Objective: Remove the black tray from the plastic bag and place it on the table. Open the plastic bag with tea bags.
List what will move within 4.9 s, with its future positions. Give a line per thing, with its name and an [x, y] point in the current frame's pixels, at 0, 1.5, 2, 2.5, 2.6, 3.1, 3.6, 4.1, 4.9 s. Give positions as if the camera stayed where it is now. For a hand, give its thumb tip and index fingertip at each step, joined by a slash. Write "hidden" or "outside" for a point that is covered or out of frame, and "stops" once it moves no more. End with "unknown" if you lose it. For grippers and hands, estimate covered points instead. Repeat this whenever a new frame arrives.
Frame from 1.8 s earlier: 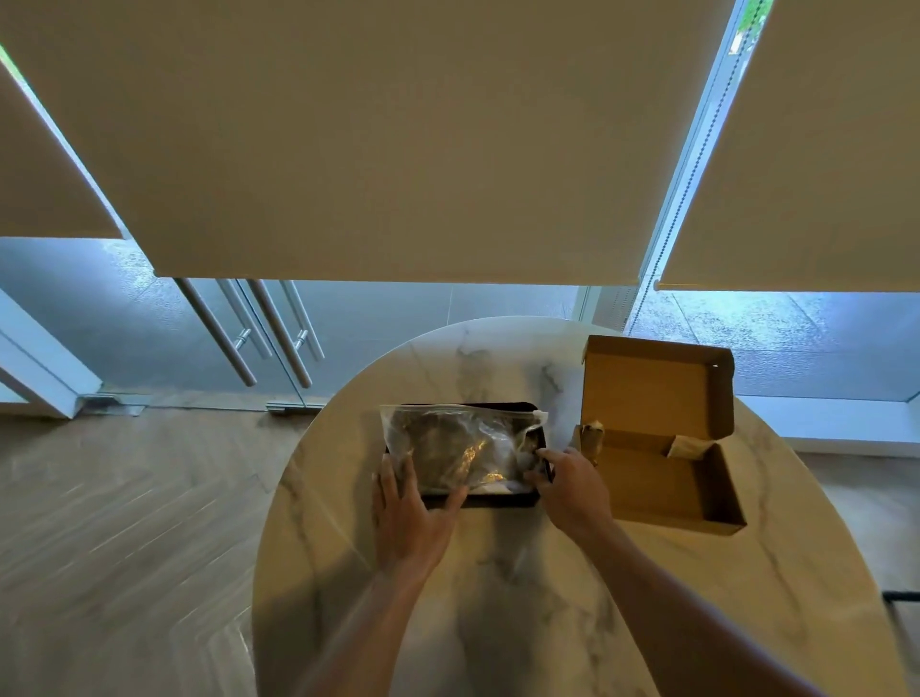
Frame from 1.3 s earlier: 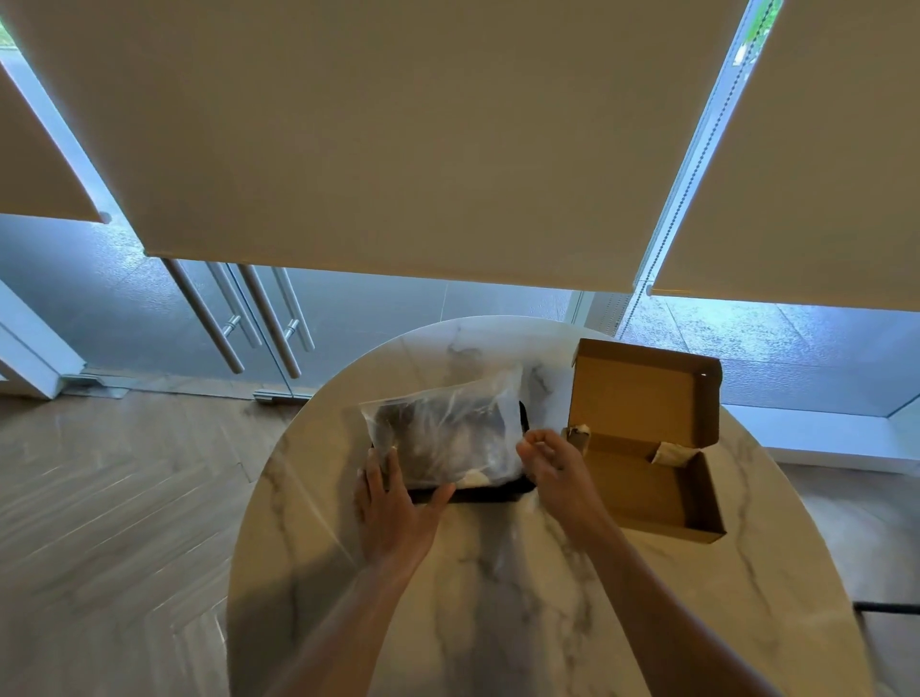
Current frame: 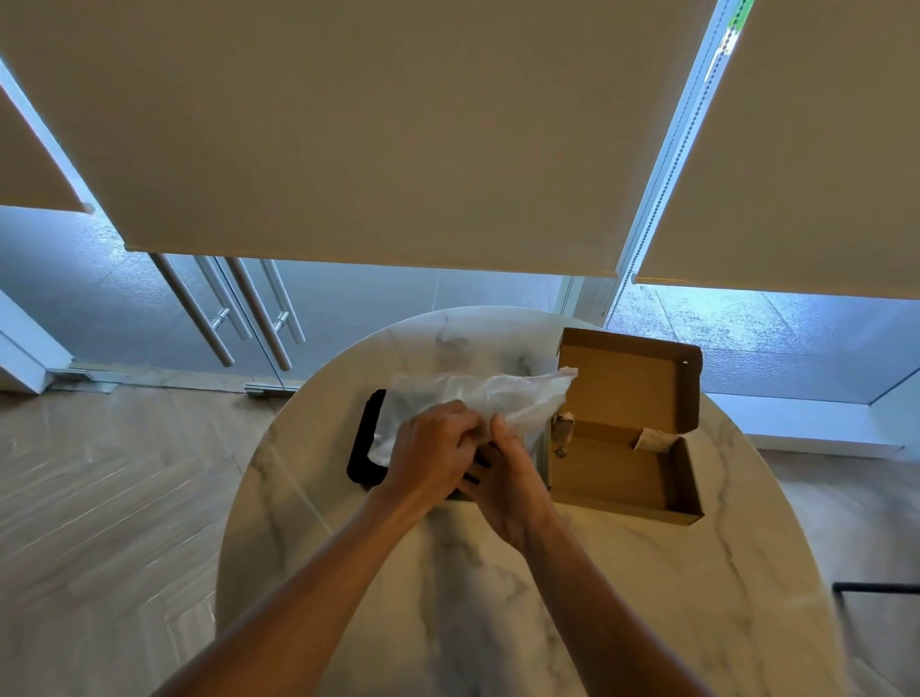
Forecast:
black plastic tray: [424, 453] [409, 479] [433, 445] [427, 418] [426, 413] [428, 391] [423, 393] [423, 393] [417, 371]
clear zip plastic bag: [467, 414] [464, 531] [502, 487] [517, 473] [517, 468] [480, 535] [467, 539] [442, 508] [443, 497]
pile of tea bags: hidden [468, 546] [492, 507] [501, 495] [501, 489] [475, 550] [464, 553] [440, 518] [442, 504]
left hand: [481, 423]/[484, 430] [361, 461]/[374, 430] [375, 421]/[386, 395] [363, 394]/[373, 375] [363, 392]/[371, 373] [391, 370]/[387, 360] [430, 560]/[416, 518] [403, 530]/[391, 487] [397, 515]/[386, 477]
right hand: [489, 415]/[466, 407] [517, 567]/[513, 521] [550, 536]/[552, 509] [566, 553]/[572, 511] [566, 555]/[574, 511] [526, 576]/[523, 548] [501, 575]/[525, 521] [458, 548]/[473, 489] [462, 389]/[465, 386]

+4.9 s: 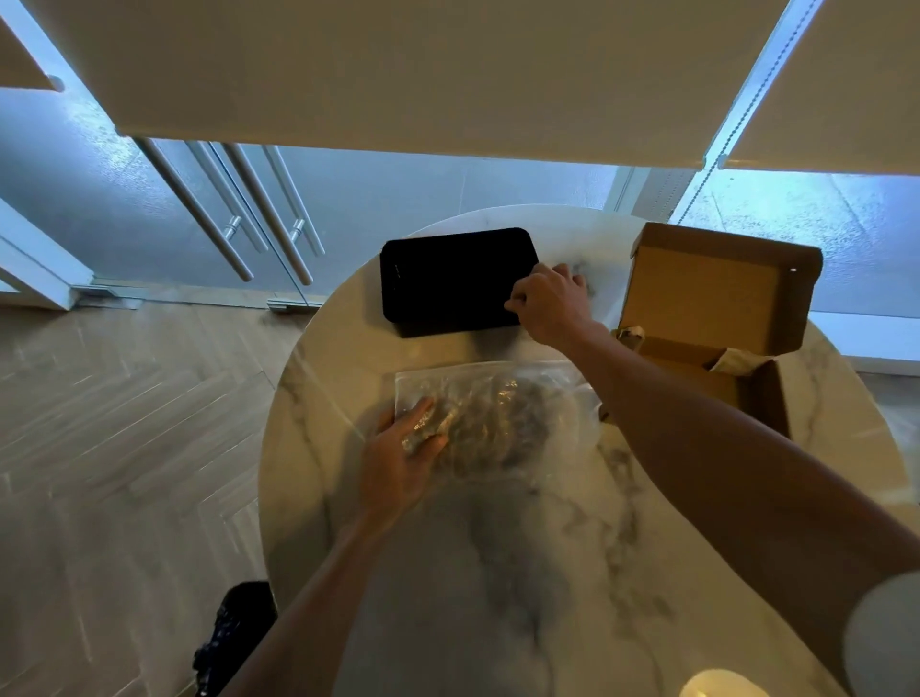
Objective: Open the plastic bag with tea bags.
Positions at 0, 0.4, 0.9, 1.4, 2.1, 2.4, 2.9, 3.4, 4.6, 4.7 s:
clear zip plastic bag: [493, 421] [504, 422] [498, 390] [494, 417] [489, 432] [501, 456] [497, 477] [505, 497] [508, 494] [507, 490]
open brown cardboard box: [712, 342] [712, 342] [707, 353] [711, 377] [714, 406] stops
pile of tea bags: [492, 428] [495, 426] [484, 407] [484, 436] [480, 452] [505, 484] hidden hidden hidden hidden
left hand: [442, 439]/[428, 400] [445, 429]/[435, 390] [446, 395]/[419, 360] [428, 416]/[427, 394] [399, 420]/[394, 401] [547, 459]/[555, 421] [596, 460]/[594, 438] [589, 507]/[587, 470] [568, 492]/[569, 468] [565, 488]/[564, 460]
right hand: [512, 301]/[514, 298] [634, 377]/[630, 370] [647, 432]/[637, 419] [646, 439]/[641, 419] [603, 404]/[609, 371] [599, 448]/[589, 448] [587, 480]/[577, 484] [610, 505]/[599, 489] stops

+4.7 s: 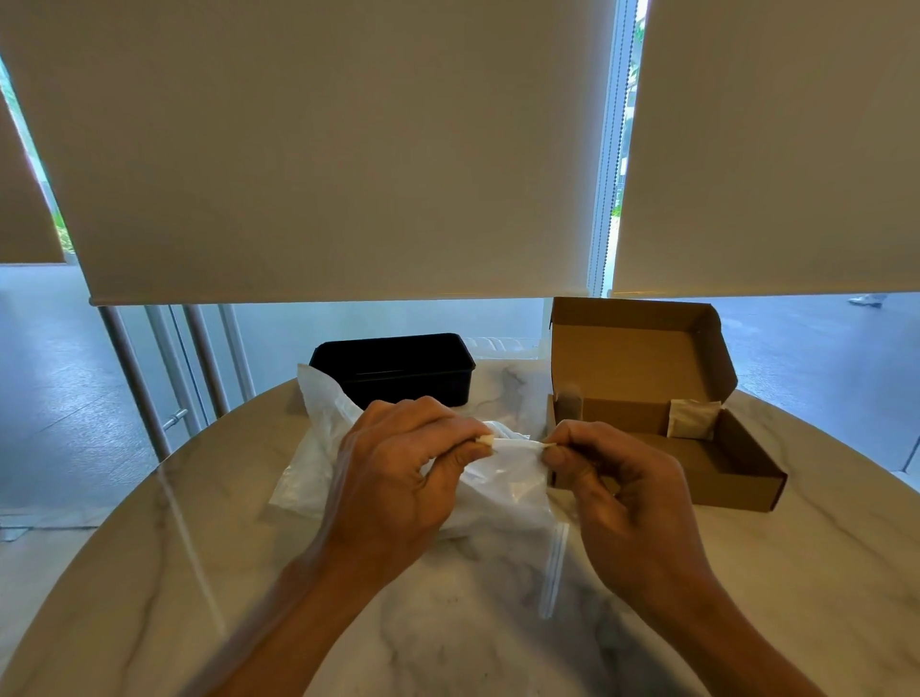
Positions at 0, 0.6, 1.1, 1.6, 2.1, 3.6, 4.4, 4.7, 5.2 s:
clear zip plastic bag: [414, 460] [416, 463] [424, 464] [425, 459] [431, 458] [454, 468] [447, 478] [450, 477] [455, 479]
left hand: [486, 434]/[485, 422] [507, 448]/[501, 432] [478, 440]/[482, 419] [513, 451]/[508, 434] [506, 449]/[497, 427] [476, 437]/[470, 433] [454, 448]/[453, 435] [454, 440]/[451, 432] [461, 456]/[460, 437]
right hand: [548, 456]/[531, 445] [526, 469]/[512, 450] [539, 454]/[527, 446] [511, 482]/[507, 453] [517, 468]/[521, 404] [490, 482]/[490, 419] [513, 483]/[513, 477] [516, 484]/[511, 465] [473, 470]/[472, 468]

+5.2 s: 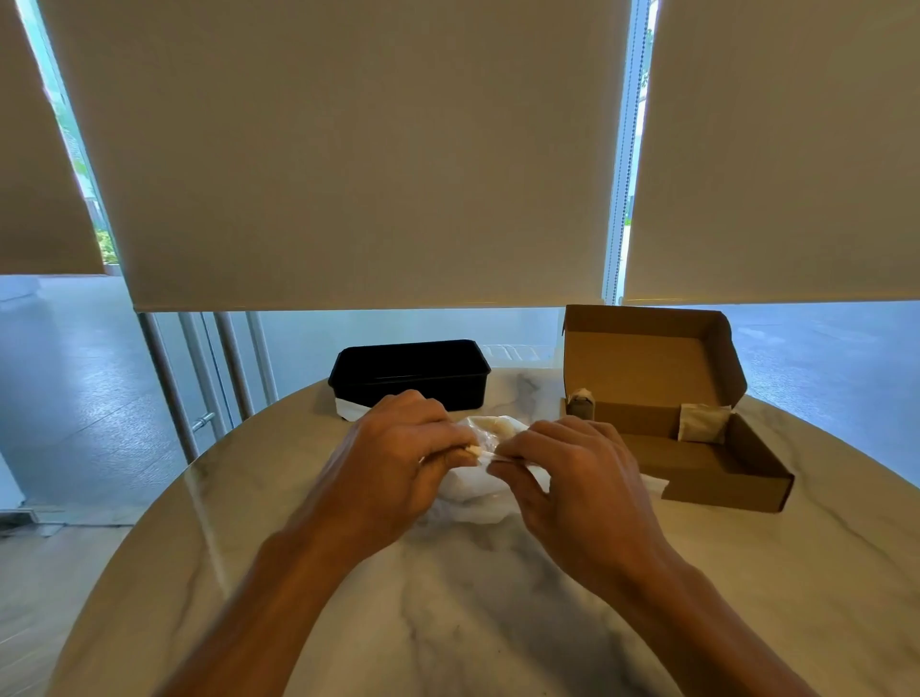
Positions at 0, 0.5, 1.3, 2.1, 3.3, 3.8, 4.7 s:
clear zip plastic bag: [471, 469] [468, 472] [467, 477] [468, 480] [460, 481] [445, 478] [450, 467]
pile of tea bags: [489, 443] [475, 456] [470, 460] [469, 469] [456, 475] [439, 471] [441, 444]
left hand: [477, 446]/[477, 431] [457, 435]/[458, 429] [462, 444]/[463, 432] [466, 439]/[466, 431] [423, 438]/[426, 415] [402, 449]/[418, 443] [395, 468]/[410, 453]
right hand: [488, 460]/[487, 460] [514, 471]/[507, 460] [491, 471]/[486, 460] [473, 458]/[470, 452] [507, 472]/[508, 458] [470, 470]/[466, 457] [444, 373]/[444, 374]

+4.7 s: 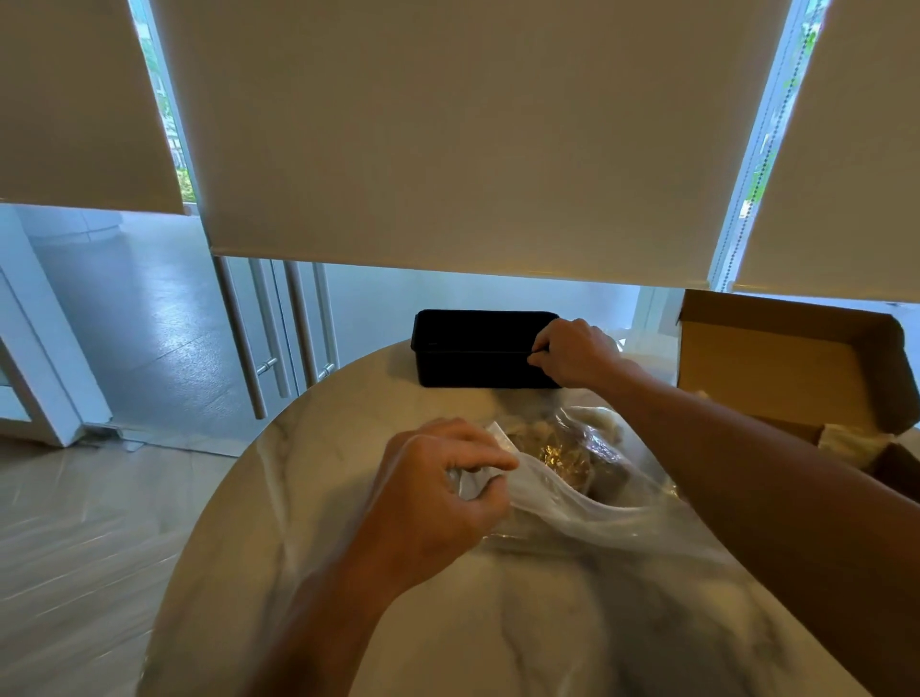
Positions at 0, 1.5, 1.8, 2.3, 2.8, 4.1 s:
clear zip plastic bag: [575, 481] [556, 455] [564, 457] [559, 475] [567, 497] [540, 465]
pile of tea bags: [563, 453] [528, 400] [528, 395] [538, 407] [541, 428] [517, 412]
left hand: [508, 473]/[524, 456] [475, 475]/[511, 460] [466, 466]/[503, 469] [445, 499]/[483, 464] [442, 507]/[477, 444] [458, 557]/[500, 470]
right hand: [533, 353]/[532, 354] [518, 363]/[519, 356] [514, 385]/[521, 388] [567, 540]/[542, 519] [627, 567]/[638, 445] [541, 355]/[537, 359]

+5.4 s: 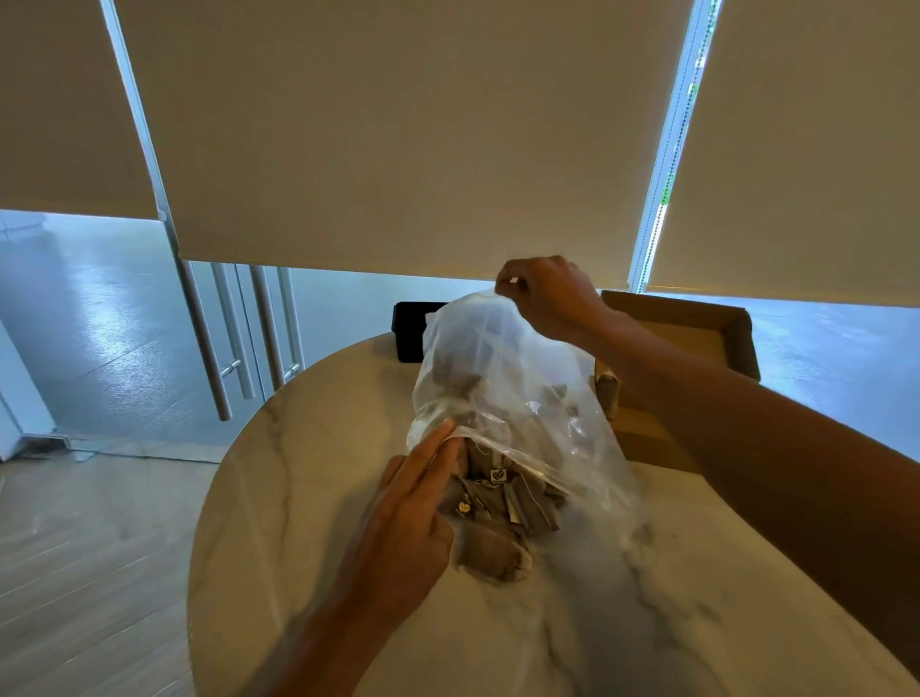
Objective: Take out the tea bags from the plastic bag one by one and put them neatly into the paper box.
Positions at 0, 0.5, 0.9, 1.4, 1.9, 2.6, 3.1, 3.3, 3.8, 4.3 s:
clear zip plastic bag: [515, 417] [493, 414] [498, 425] [490, 419] [490, 419] [497, 433] stops
open brown cardboard box: [683, 381] [683, 381] [683, 381] [683, 381] [683, 381] [683, 381] [683, 381] [683, 381] [680, 391] [716, 430]
brown tea bag with string: [533, 506] [533, 506] [533, 506] [533, 506] [539, 506] [575, 414] [554, 428] [535, 426] stops
left hand: [434, 517]/[455, 428] [438, 512]/[449, 424] [439, 514]/[451, 425] [551, 523]/[546, 485] [567, 498]/[578, 462] [589, 400]/[604, 336] [571, 413]/[570, 353] [561, 417]/[556, 355] [560, 420]/[559, 361] [570, 415]/[565, 358]
right hand: [505, 280]/[499, 284] [517, 442]/[512, 440] [567, 528]/[561, 427] [570, 533]/[580, 404] [574, 534]/[583, 405] [601, 488]/[589, 466] [605, 480]/[585, 438] [618, 460]/[598, 448] [666, 461]/[646, 424] [702, 500]/[687, 494]

